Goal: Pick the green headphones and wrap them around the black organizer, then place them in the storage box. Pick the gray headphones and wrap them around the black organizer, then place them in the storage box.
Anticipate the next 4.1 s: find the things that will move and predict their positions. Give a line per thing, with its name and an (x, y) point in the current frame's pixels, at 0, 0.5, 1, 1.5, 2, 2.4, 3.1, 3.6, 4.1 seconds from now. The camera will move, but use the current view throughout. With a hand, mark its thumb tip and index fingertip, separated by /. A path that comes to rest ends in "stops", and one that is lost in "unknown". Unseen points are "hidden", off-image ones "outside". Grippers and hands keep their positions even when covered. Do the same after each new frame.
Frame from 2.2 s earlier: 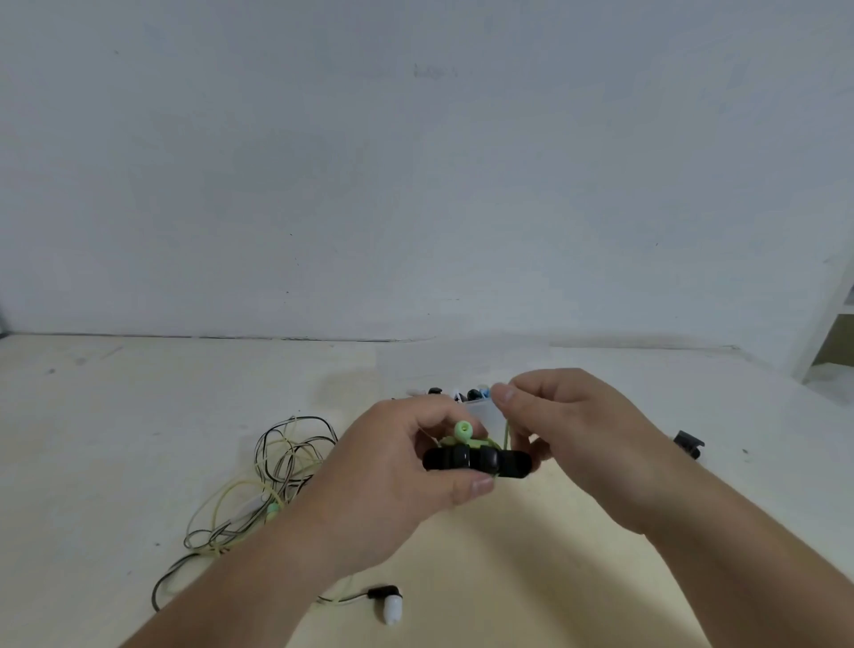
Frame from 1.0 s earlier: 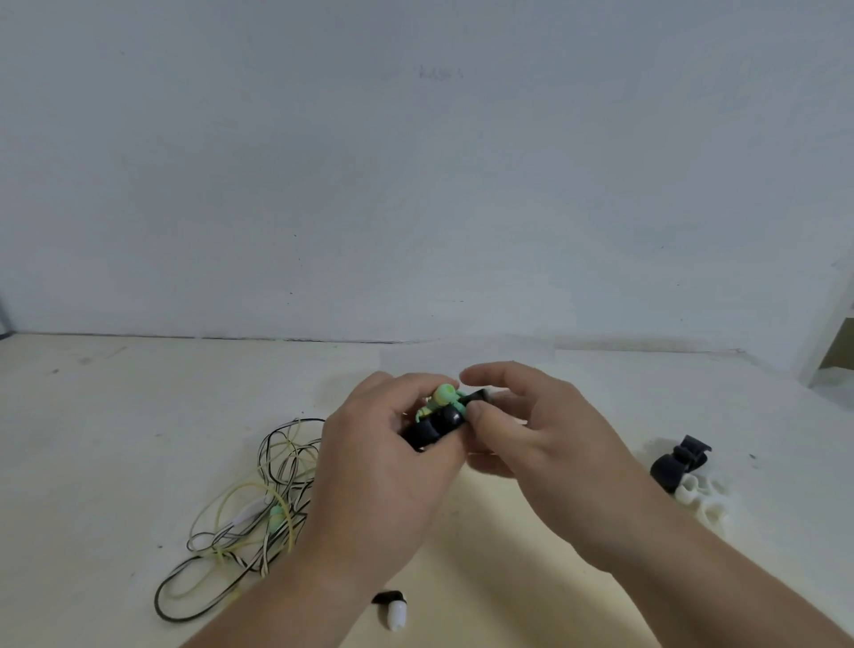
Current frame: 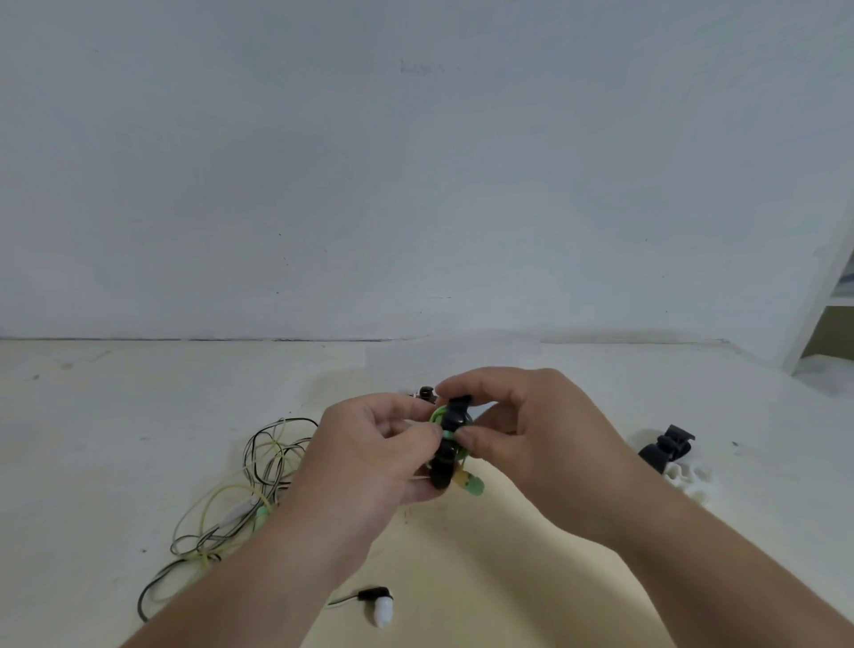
black organizer with green earphones: (451, 441) (450, 454) (514, 434) (417, 362) (402, 393) (400, 390) (407, 386) stops
gray black-and-white earphones: (256, 494) (256, 494) (256, 494) (256, 494) (305, 553) (295, 516) (332, 542) (420, 486) (437, 476)
yellow-green earphones: (250, 517) (250, 517) (250, 517) (250, 517) (325, 520) (307, 522) (354, 527) (392, 507) (409, 518)
left hand: (434, 433)/(447, 421) (439, 427)/(440, 433) (404, 415)/(403, 366) (389, 419)/(349, 316) (303, 373)/(291, 306) (271, 377)/(280, 337) (415, 442)/(418, 456) (386, 423)/(376, 432) (263, 321)/(273, 337)
right hand: (455, 428)/(432, 395) (467, 445)/(423, 420) (512, 444)/(467, 416) (431, 376)/(435, 370) (418, 385)/(419, 401) (409, 381)/(427, 415) (419, 469)/(390, 437) (501, 388)/(510, 403) (517, 362)/(572, 398)

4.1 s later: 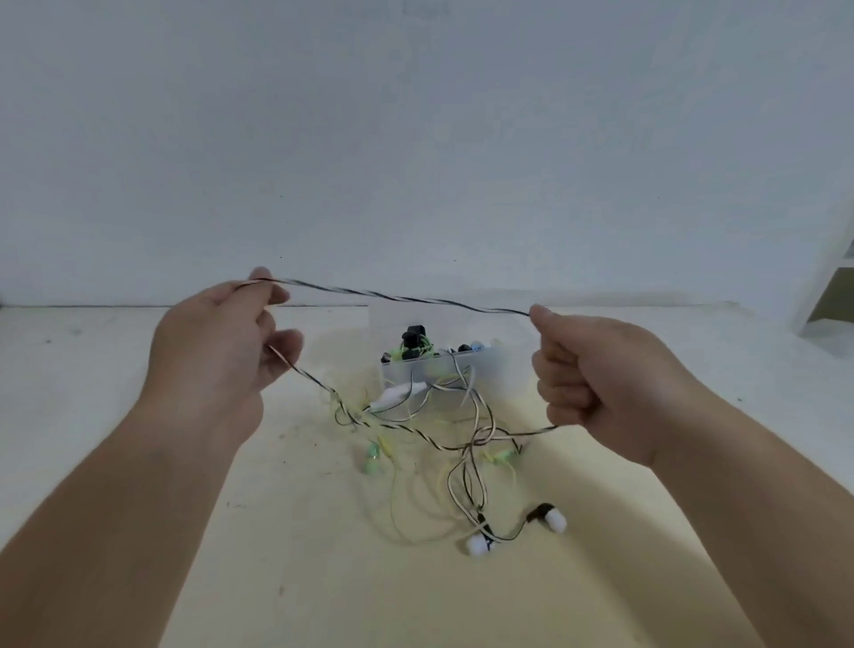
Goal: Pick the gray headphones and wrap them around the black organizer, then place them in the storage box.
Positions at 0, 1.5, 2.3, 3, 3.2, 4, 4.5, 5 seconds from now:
gray black-and-white earphones: (447, 428) (463, 383) (468, 358) (512, 402) (511, 399) (489, 429) (490, 420) (490, 393)
yellow-green earphones: (420, 468) (423, 436) (415, 424) (481, 461) (495, 471) (469, 479) (468, 473) (462, 443)
left hand: (270, 278)/(281, 293) (337, 377)/(353, 341) (449, 363)/(451, 385) (492, 408)/(502, 421) (511, 414)/(520, 456) (463, 427)/(477, 425) (469, 430)/(450, 429) (451, 397)/(438, 411)
right hand: (527, 317)/(581, 350) (541, 318)/(514, 339) (549, 298)/(541, 320) (526, 306)/(533, 329) (519, 307)/(528, 330) (459, 404)/(478, 398) (459, 385)/(464, 394) (516, 366)/(512, 342)

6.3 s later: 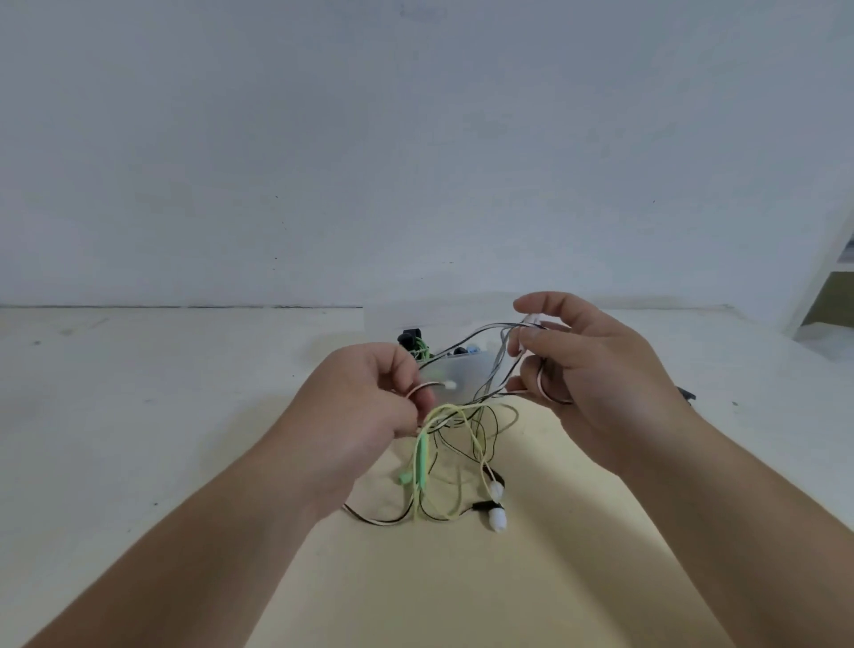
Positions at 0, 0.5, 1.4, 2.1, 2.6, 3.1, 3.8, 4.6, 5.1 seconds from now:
gray black-and-white earphones: (483, 391) (483, 380) (462, 427) (520, 416) (458, 396) (477, 445) (428, 395) (447, 415) (535, 331)
yellow-green earphones: (434, 457) (453, 437) (482, 451) (495, 445) (377, 432) (350, 468) (375, 495) (356, 520) (359, 479)
left hand: (408, 429)/(412, 395) (425, 335)/(412, 386) (238, 230)/(262, 322) (552, 465)/(522, 408) (378, 400)/(385, 404) (433, 427)/(392, 452) (432, 380)/(429, 383) (421, 378)/(437, 337) (386, 355)/(378, 384)
right hand: (518, 338)/(508, 309) (536, 313)/(523, 282) (597, 263)/(588, 315) (566, 271)/(515, 313) (654, 261)/(605, 292) (574, 377)/(620, 379) (426, 403)/(434, 421) (476, 375)/(449, 331) (661, 244)/(660, 261)

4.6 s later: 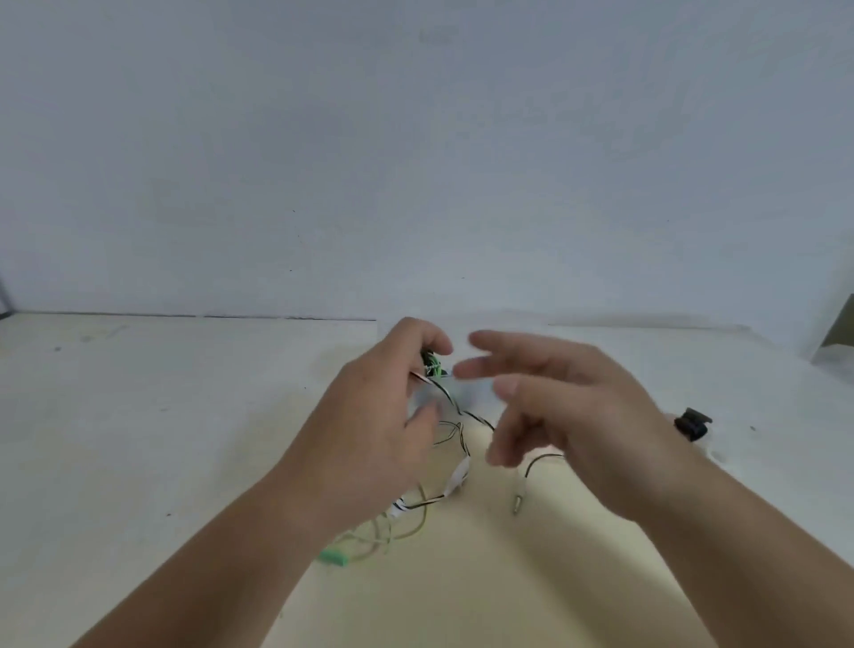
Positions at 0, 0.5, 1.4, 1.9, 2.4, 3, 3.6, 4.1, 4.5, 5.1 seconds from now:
gray black-and-white earphones: (460, 434) (549, 351) (537, 352) (483, 437) (516, 424) (526, 429) (541, 420) (527, 427) (532, 422) (509, 420)
yellow-green earphones: (367, 538) (370, 496) (400, 493) (432, 510) (463, 484) (453, 470) (430, 439) (451, 460) (439, 448) (449, 459)
left hand: (435, 396)/(451, 356) (399, 371)/(391, 400) (421, 376)/(421, 396) (461, 407)/(482, 405) (446, 405)/(450, 387) (450, 405)/(409, 397) (342, 339)/(350, 348) (452, 404)/(451, 390) (431, 392)/(462, 377) (452, 394)/(471, 378)
right hand: (490, 396)/(464, 350) (678, 268)/(677, 286) (626, 278)/(619, 311) (451, 442)/(445, 411) (513, 362)/(508, 398) (541, 346)/(522, 370) (560, 314)/(563, 350) (513, 342)/(513, 391) (539, 336)/(543, 376) (469, 394)/(480, 411)

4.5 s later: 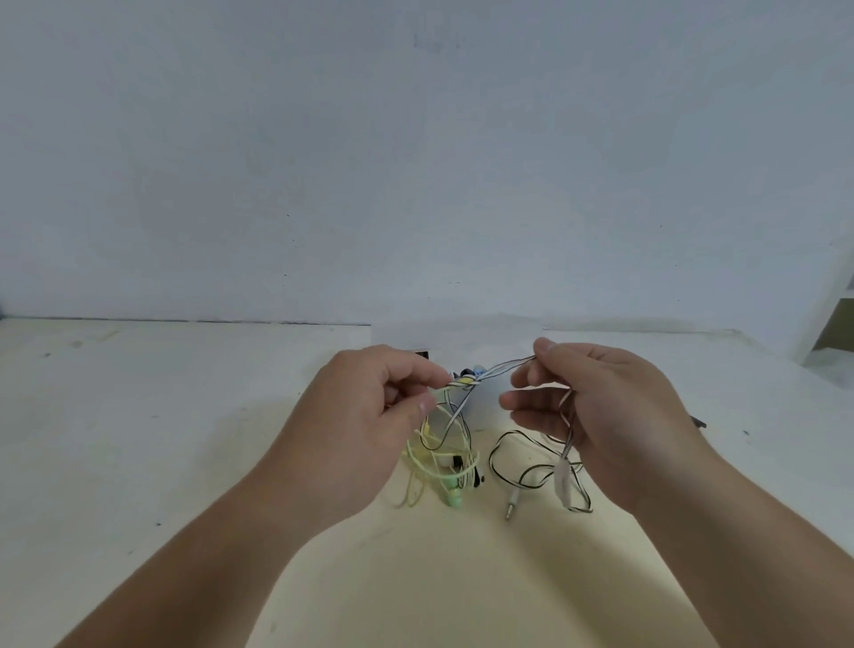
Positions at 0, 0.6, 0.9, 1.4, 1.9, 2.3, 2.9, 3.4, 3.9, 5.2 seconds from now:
gray black-and-white earphones: (527, 428) (504, 426) (526, 444) (514, 432) (527, 432) (518, 435) (522, 427) (511, 447) (488, 453) (497, 456)
yellow-green earphones: (434, 454) (444, 466) (419, 443) (450, 512) (433, 499) (447, 515) (405, 488) (421, 480) (427, 493) (432, 496)
left hand: (426, 398)/(456, 383) (447, 400)/(466, 384) (379, 366)/(403, 342) (487, 447)/(488, 411) (450, 437)/(431, 410) (482, 420)/(478, 437) (434, 390)/(435, 395) (416, 395)/(439, 369) (431, 413)/(470, 393) (455, 406)/(456, 399)
right hand: (534, 342)/(537, 382) (464, 400)/(475, 417) (513, 373)/(504, 401) (526, 360)/(489, 373) (546, 335)/(524, 356) (521, 356)/(515, 394) (551, 334)/(562, 363) (477, 420)/(501, 430) (458, 422)/(456, 439) (468, 415)/(478, 450)

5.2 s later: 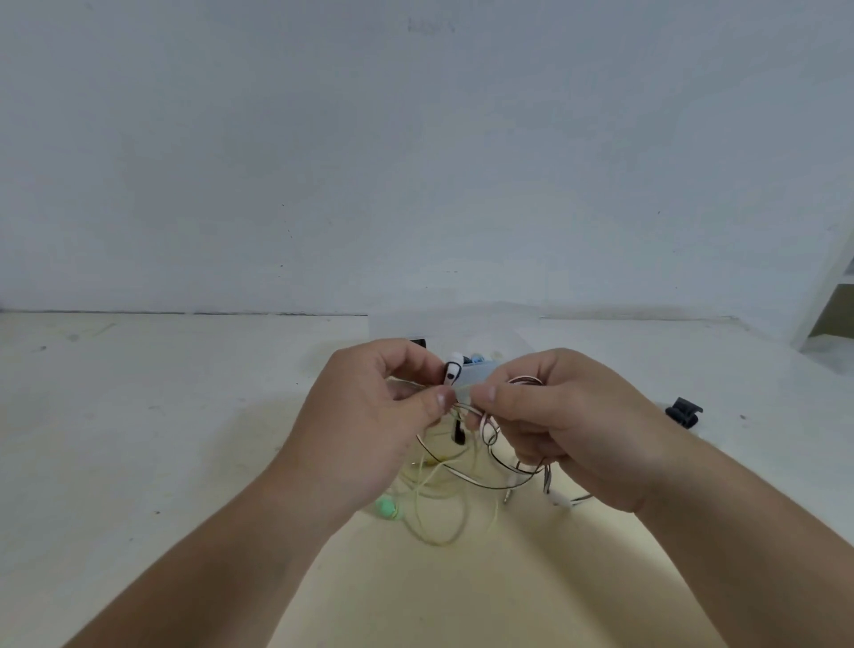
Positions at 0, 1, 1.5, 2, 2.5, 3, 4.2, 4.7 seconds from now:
gray black-and-white earphones: (494, 441) (497, 444) (495, 443) (496, 439) (495, 436) (499, 427) (511, 416) (538, 400)
yellow-green earphones: (430, 481) (435, 474) (442, 473) (446, 466) (452, 470) (445, 462) (437, 503) (398, 486)
left hand: (452, 392)/(452, 384) (442, 391)/(450, 368) (457, 418)/(468, 384) (470, 407)/(496, 388) (459, 418)/(464, 365) (453, 388)/(448, 384) (471, 416)/(483, 403) (445, 383)/(442, 392)
right hand: (464, 400)/(475, 434) (467, 423)/(474, 415) (464, 401)/(470, 412) (457, 393)/(460, 417) (472, 389)/(497, 437) (477, 378)/(469, 404) (516, 343)/(472, 356) (583, 282)/(539, 288)

